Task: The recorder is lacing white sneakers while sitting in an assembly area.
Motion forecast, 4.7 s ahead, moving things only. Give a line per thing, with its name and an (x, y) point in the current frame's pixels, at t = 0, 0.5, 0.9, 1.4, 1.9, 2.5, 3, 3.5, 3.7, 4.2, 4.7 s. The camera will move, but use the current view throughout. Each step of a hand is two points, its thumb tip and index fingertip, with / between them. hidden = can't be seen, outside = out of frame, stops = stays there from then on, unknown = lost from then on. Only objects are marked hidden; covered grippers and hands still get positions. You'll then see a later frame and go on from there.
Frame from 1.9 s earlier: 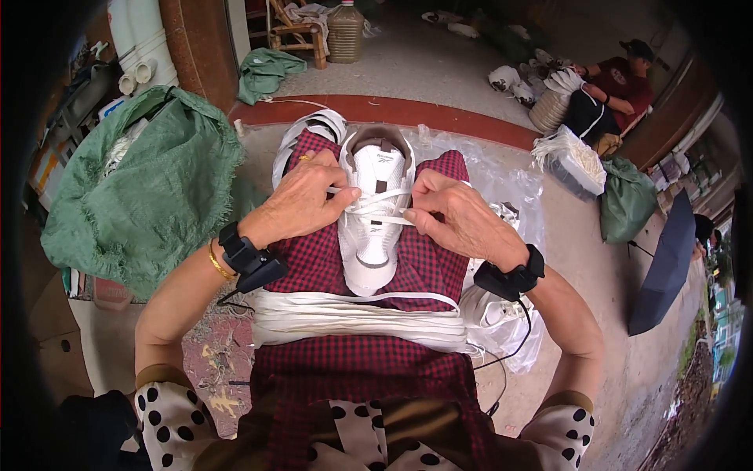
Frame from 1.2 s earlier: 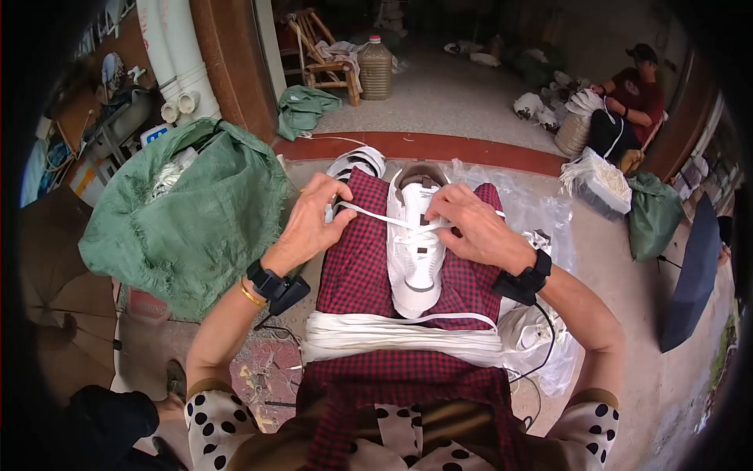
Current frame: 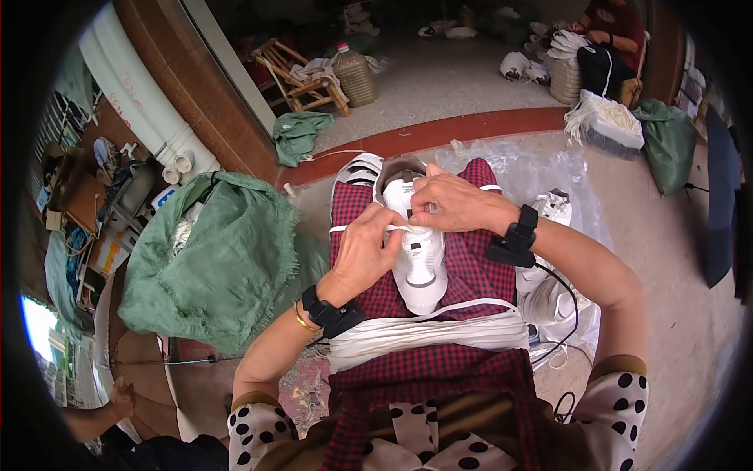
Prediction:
left hand: (398, 229)/(398, 224) (404, 236)/(386, 243) (416, 247)/(391, 244) (384, 226)/(377, 220) (376, 226)/(368, 232) (381, 218)/(375, 226) (380, 216)/(376, 222) (375, 233)/(378, 225) (359, 236)/(364, 229) (324, 228)/(327, 222) (218, 226)/(218, 221)
right hand: (418, 225)/(427, 218) (413, 226)/(427, 219) (420, 219)/(439, 215) (457, 200)/(470, 205) (508, 186)/(519, 192) (440, 216)/(455, 220) (439, 218)/(454, 216) (446, 226)/(453, 216) (444, 225)/(448, 214) (472, 214)/(474, 205) (579, 180)/(581, 175)

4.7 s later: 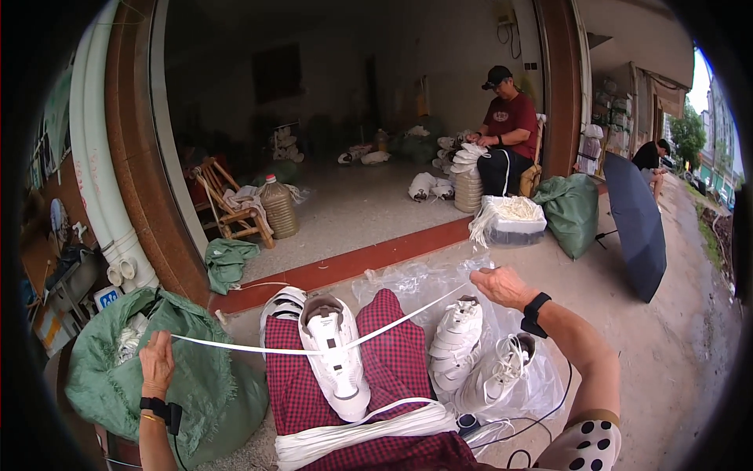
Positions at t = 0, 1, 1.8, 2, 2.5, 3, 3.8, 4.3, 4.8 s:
left hand: (169, 341)/(169, 336) (128, 352)/(128, 348) (126, 342)/(122, 331) (228, 330)/(230, 321) (310, 333)/(315, 328) (319, 350)/(320, 346) (318, 356)/(318, 353) (316, 361)/(317, 356) (325, 356)/(324, 352)
right hand: (479, 286)/(480, 281) (530, 284)/(535, 281) (528, 257)/(526, 251) (480, 263)/(476, 258) (369, 317)/(372, 315) (369, 341)/(372, 338) (361, 340)/(356, 336) (346, 344)/(356, 338) (358, 335)/(369, 327)

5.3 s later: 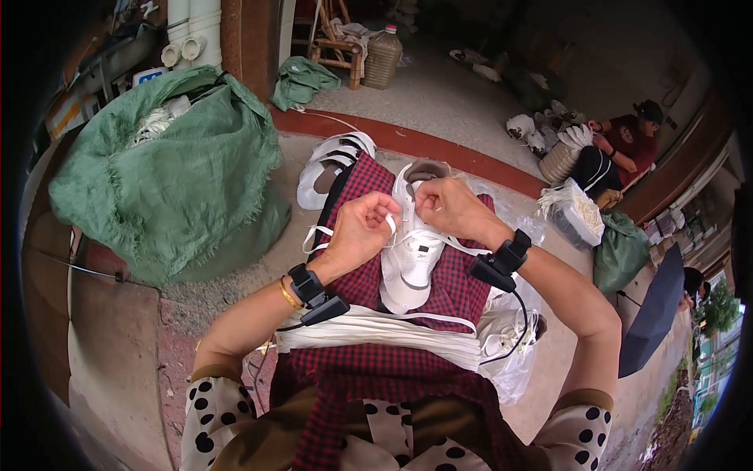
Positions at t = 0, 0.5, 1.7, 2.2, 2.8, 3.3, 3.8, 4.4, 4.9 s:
white sneaker: (414, 239) (416, 244) (419, 235) (426, 235) (426, 237) (425, 236) (430, 238) (422, 238) (421, 236)
left hand: (399, 218)/(397, 212) (402, 219)/(408, 189) (420, 205)/(424, 208) (407, 219)/(404, 218) (414, 218)/(412, 217) (414, 222)/(411, 218) (421, 220)/(423, 168) (429, 215)/(440, 175) (386, 233)/(394, 216)
right hand: (422, 205)/(425, 205) (414, 219)/(425, 206) (428, 192)/(435, 176) (434, 188)/(420, 188) (430, 189)/(417, 183) (428, 190)/(415, 185) (435, 194)/(423, 183) (452, 226)/(457, 216) (546, 248)/(546, 239)

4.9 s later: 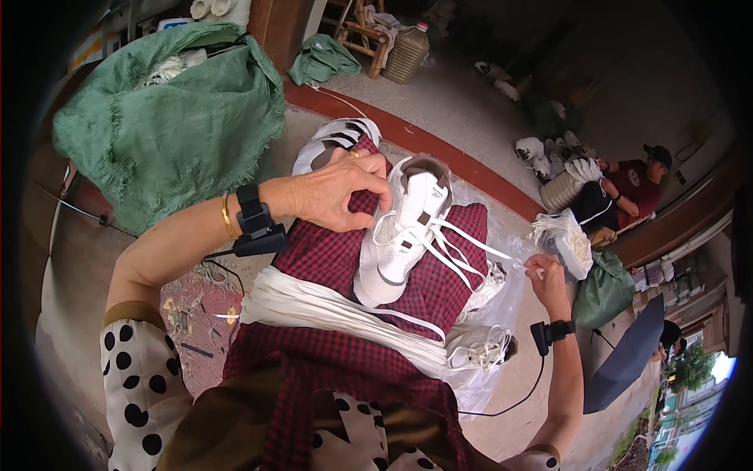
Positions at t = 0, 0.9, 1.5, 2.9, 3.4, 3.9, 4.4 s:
left hand: (367, 224)/(378, 208) (384, 229)/(401, 200) (410, 227)/(412, 224) (418, 212)/(391, 203) (424, 180)/(422, 163) (413, 206)/(415, 195) (414, 210)/(415, 204)
right hand: (530, 269)/(531, 261) (500, 234)/(502, 241) (447, 247)/(452, 243) (410, 227)/(406, 222) (457, 220)/(441, 225) (448, 226)/(441, 223) (427, 233)/(427, 238)

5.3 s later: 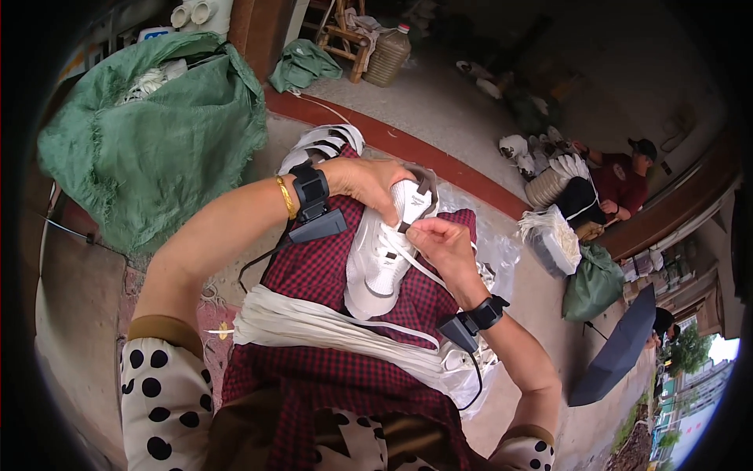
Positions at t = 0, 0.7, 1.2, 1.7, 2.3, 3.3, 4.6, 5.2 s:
left hand: (393, 228)/(409, 207) (390, 227)/(390, 217) (294, 149)/(288, 149) (259, 136)/(259, 112) (362, 213)/(364, 202) (380, 210)/(386, 189) (329, 195)/(334, 188) (192, 132)/(195, 125)
right hand: (410, 233)/(409, 231) (413, 232)/(420, 226) (423, 232)/(423, 221) (438, 229)/(438, 220) (426, 248)/(431, 242) (418, 236)/(416, 227) (484, 263)/(484, 257) (547, 280)/(547, 276)

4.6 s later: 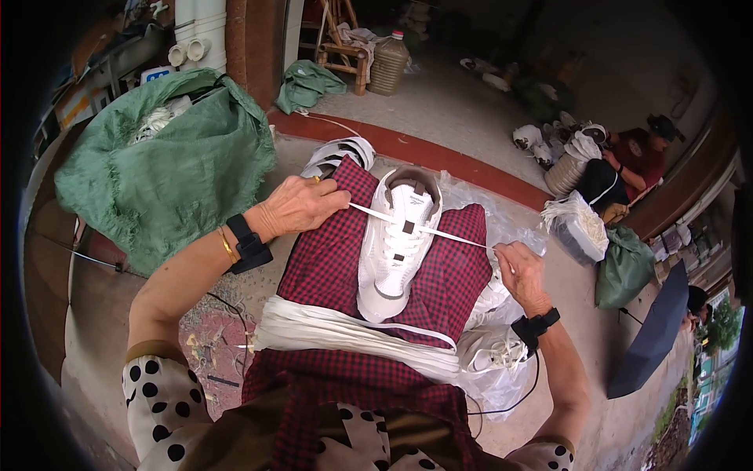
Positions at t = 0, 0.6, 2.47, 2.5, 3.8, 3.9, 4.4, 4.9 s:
left hand: (336, 206)/(339, 198) (202, 163)/(205, 156) (370, 216)/(374, 213) (371, 216)/(375, 212) (371, 219)/(374, 207) (372, 219)/(373, 208) (370, 209)/(376, 204) (374, 187)/(381, 186)
right hand: (499, 257)/(498, 251) (570, 268)/(569, 263) (428, 229)/(432, 224) (427, 229)/(431, 221) (391, 210)/(386, 197) (388, 211)/(384, 196) (391, 208)/(393, 200) (531, 236)/(534, 234)

